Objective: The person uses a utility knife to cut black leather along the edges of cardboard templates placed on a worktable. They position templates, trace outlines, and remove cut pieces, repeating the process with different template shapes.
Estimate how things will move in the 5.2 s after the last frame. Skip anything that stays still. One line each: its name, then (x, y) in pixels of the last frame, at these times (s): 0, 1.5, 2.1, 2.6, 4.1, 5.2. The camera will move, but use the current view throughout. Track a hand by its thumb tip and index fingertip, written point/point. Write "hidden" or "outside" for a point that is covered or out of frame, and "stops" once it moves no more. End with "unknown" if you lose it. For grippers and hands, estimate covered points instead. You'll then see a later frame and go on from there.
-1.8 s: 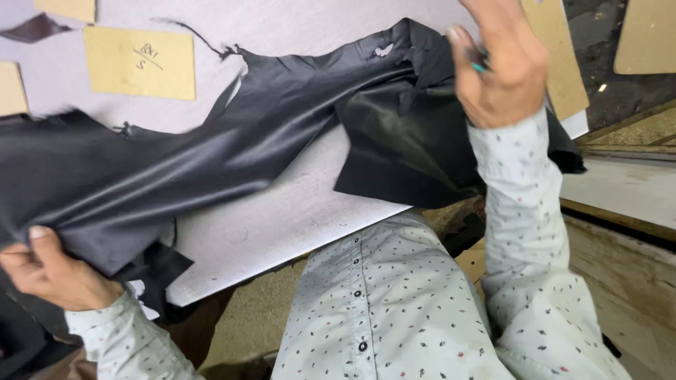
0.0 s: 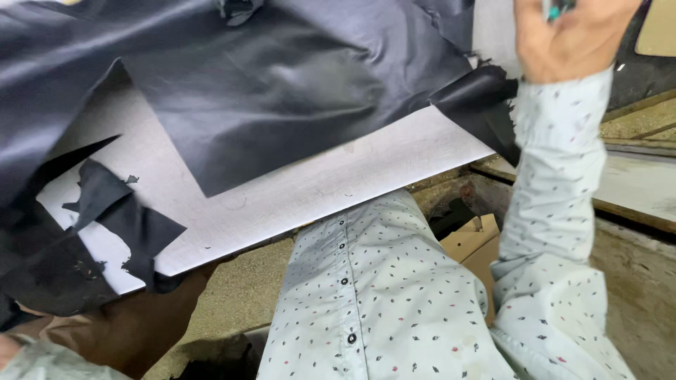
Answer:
large black leather hide: (285, 84) (317, 106) (317, 110) (255, 83) stops
teal utility knife: (553, 12) (522, 179) (448, 136) hidden (581, 95) (519, 128)
long tapered cardboard template: hidden hidden hidden outside outside (313, 111)
left hand: (45, 200)/(49, 206) (360, 135)/(306, 76) (361, 156)/(313, 99) (290, 136)/(227, 99) (146, 19)/outside (241, 184)/(216, 157)
right hand: (529, 9)/outside (496, 160)/(513, 160) (438, 115)/(443, 90) (399, 78)/(434, 20) (640, 25)/(598, 59) (496, 112)/(517, 104)

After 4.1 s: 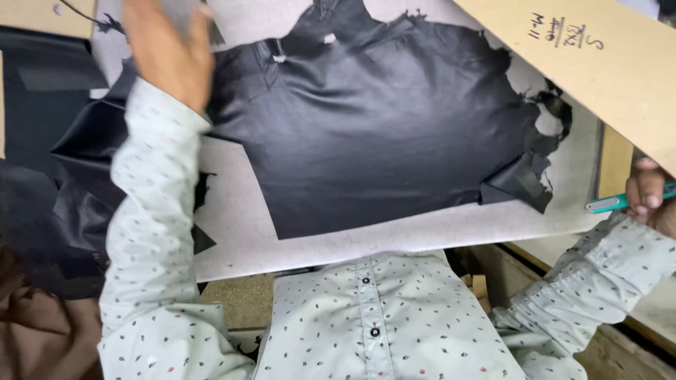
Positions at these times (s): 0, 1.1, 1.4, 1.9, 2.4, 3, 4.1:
large black leather hide: (359, 132) (359, 132) (355, 132) (336, 129) (341, 125) (327, 111) (327, 111)
teal utility knife: (623, 201) (558, 215) (549, 220) (559, 245) (495, 214) (504, 193) (508, 194)
long tapered cardboard template: (586, 58) (368, 150) (367, 150) (368, 152) (382, 163) (392, 165) (389, 169)
left hand: (256, 41)/outside (284, 203)/(270, 174) (281, 202)/(265, 173) (283, 204)/(266, 175) (296, 223)/(281, 196) (296, 228)/(285, 205) (292, 227)/(282, 205)
right hand: outside/(645, 174) (540, 194)/(561, 192) (540, 196)/(547, 203) (546, 230)/(555, 240) (493, 198)/(500, 189) (494, 179)/(501, 166) (486, 181)/(499, 166)

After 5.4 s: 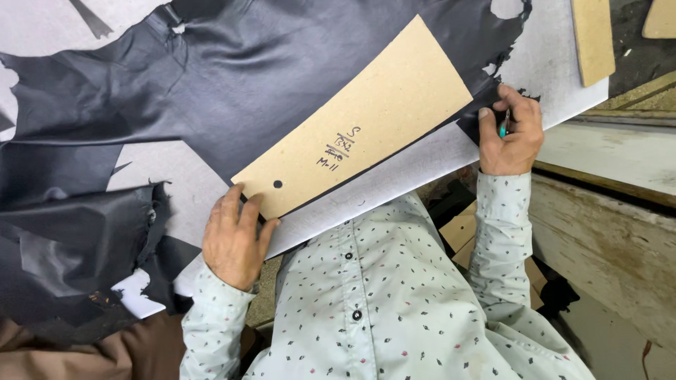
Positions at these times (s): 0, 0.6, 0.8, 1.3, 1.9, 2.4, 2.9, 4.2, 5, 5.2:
teal utility knife: (503, 129) (472, 115) (472, 124) (505, 124) (512, 142) (485, 119) (488, 105) (469, 117) (590, 46) outside
long tapered cardboard template: (359, 127) (359, 122) (352, 123) (357, 126) (347, 121) (353, 118) (354, 116) (346, 113) outside outside
left hand: (271, 218)/(251, 195) (191, 157)/(152, 132) (245, 178)/(217, 156) (284, 201)/(258, 180) (411, 115)/(407, 60) (341, 152)/(324, 131) (270, 216)/(258, 210) (370, 215)/(351, 208) (356, 216)/(348, 207) (297, 246)/(300, 220)
right hand: (484, 114)/(497, 90) (456, 101)/(467, 76) (456, 108)/(468, 87) (488, 109)/(512, 99) (495, 128)/(509, 126) (467, 103)/(465, 91) (478, 101)/(466, 85) (443, 108)/(462, 74) outside outside

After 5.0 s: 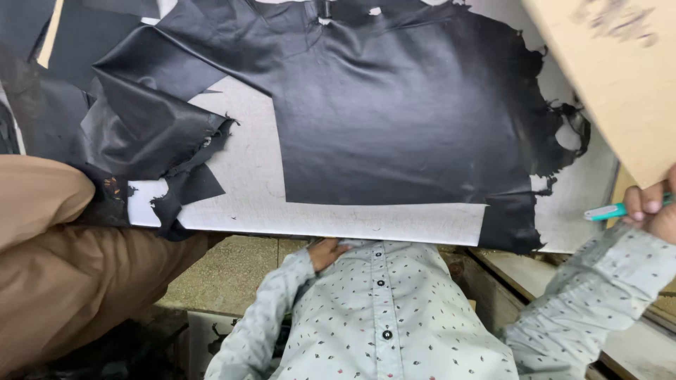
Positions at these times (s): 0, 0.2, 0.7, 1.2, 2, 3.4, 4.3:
teal utility knife: (623, 209) (638, 148) (589, 166) (508, 70) (632, 76) (533, 132) (405, 245)
long tapered cardboard template: (618, 58) (616, 1) outside (600, 100) stops
curved hook-shaped cardboard template: hidden hidden outside outside (496, 55) (463, 128) (381, 173)
shield-shaped cardboard template: hidden hidden hidden outside (217, 11) (163, 132) (190, 130)
left hand: (358, 247)/(354, 238) (308, 237)/(320, 219) unknown
right hand: (664, 163)/(663, 172) (633, 106)/(623, 122) (572, 148)/(588, 147) (482, 55)/(491, 43) outside (505, 128)/(510, 130) (398, 212)/(386, 213)

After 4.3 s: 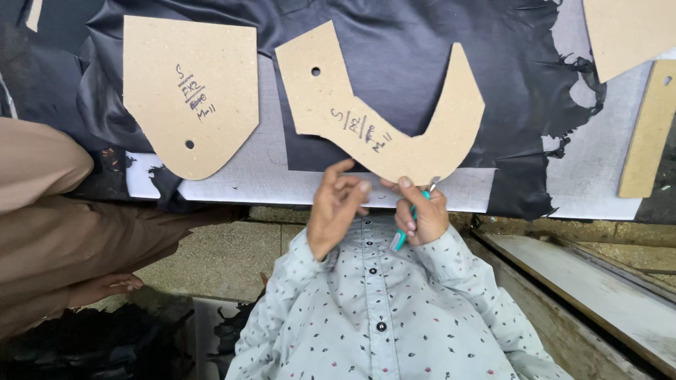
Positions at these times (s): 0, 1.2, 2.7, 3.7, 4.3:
teal utility knife: (414, 214) (440, 198) (511, 196) (433, 104) (479, 191)
curved hook-shaped cardboard template: (386, 148) (311, 141) (361, 89) (318, 48) (474, 40)
left hand: (362, 186)/(352, 165) (295, 137)/(283, 121) (372, 133)/(390, 121) (359, 184)/(311, 146) (350, 174)/(330, 150)
right hand: (407, 180)/(393, 182) (416, 182)/(423, 163) (504, 175)/(525, 158) (425, 91)/(442, 61) (474, 160)/(478, 156)

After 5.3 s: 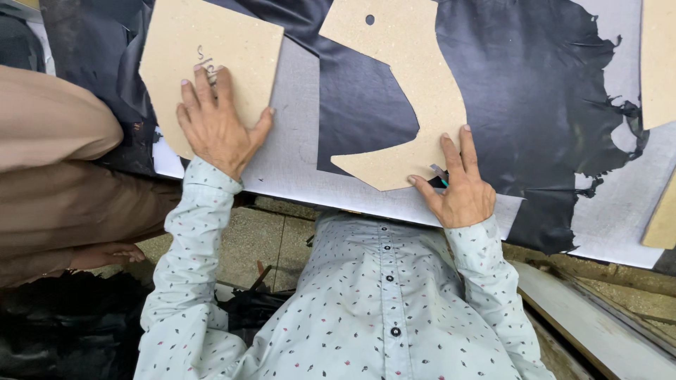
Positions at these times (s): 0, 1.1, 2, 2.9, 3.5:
large black leather hide: (380, 100) (360, 97) (450, 73) stops
teal utility knife: (443, 178) (438, 168) (428, 141) (429, 146) (425, 152)
curved hook-shaped cardboard template: (435, 100) (424, 94) (394, 71) (389, 60) (389, 66)
shield-shaped cardboard template: (211, 72) (119, 67) (125, 70) stops
left hand: (265, 110)/(216, 72) (209, 67)/(208, 66) (336, 175)/(334, 151) (334, 164)/(332, 146) (325, 166)/(323, 155)
right hand: (411, 180)/(447, 137) (404, 175)/(438, 129) (401, 159)/(423, 101) (403, 151)/(423, 108) (407, 149)/(420, 111)

